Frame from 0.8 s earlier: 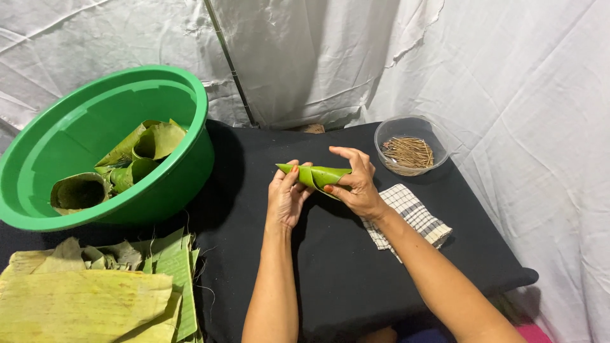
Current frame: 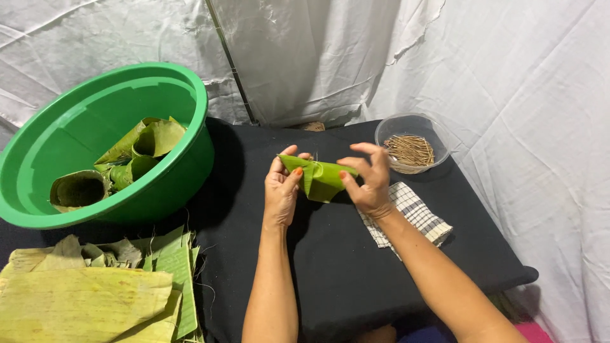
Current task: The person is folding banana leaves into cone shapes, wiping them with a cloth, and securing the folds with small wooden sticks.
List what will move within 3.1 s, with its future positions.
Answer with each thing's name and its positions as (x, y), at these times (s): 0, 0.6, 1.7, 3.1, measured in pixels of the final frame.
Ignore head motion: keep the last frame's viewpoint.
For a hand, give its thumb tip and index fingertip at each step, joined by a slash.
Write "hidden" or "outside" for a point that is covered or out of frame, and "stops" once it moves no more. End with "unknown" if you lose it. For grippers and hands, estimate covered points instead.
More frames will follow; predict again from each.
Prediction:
green banana leaf cone: (320, 177) (325, 183) (341, 162) (335, 168)
left hand: (302, 169)/(293, 147) (321, 178)/(319, 161) (304, 164)/(299, 165) (299, 174)/(298, 160)
right hand: (341, 171)/(339, 164) (330, 170)/(328, 172) (391, 156)/(391, 152) (360, 160)/(365, 140)

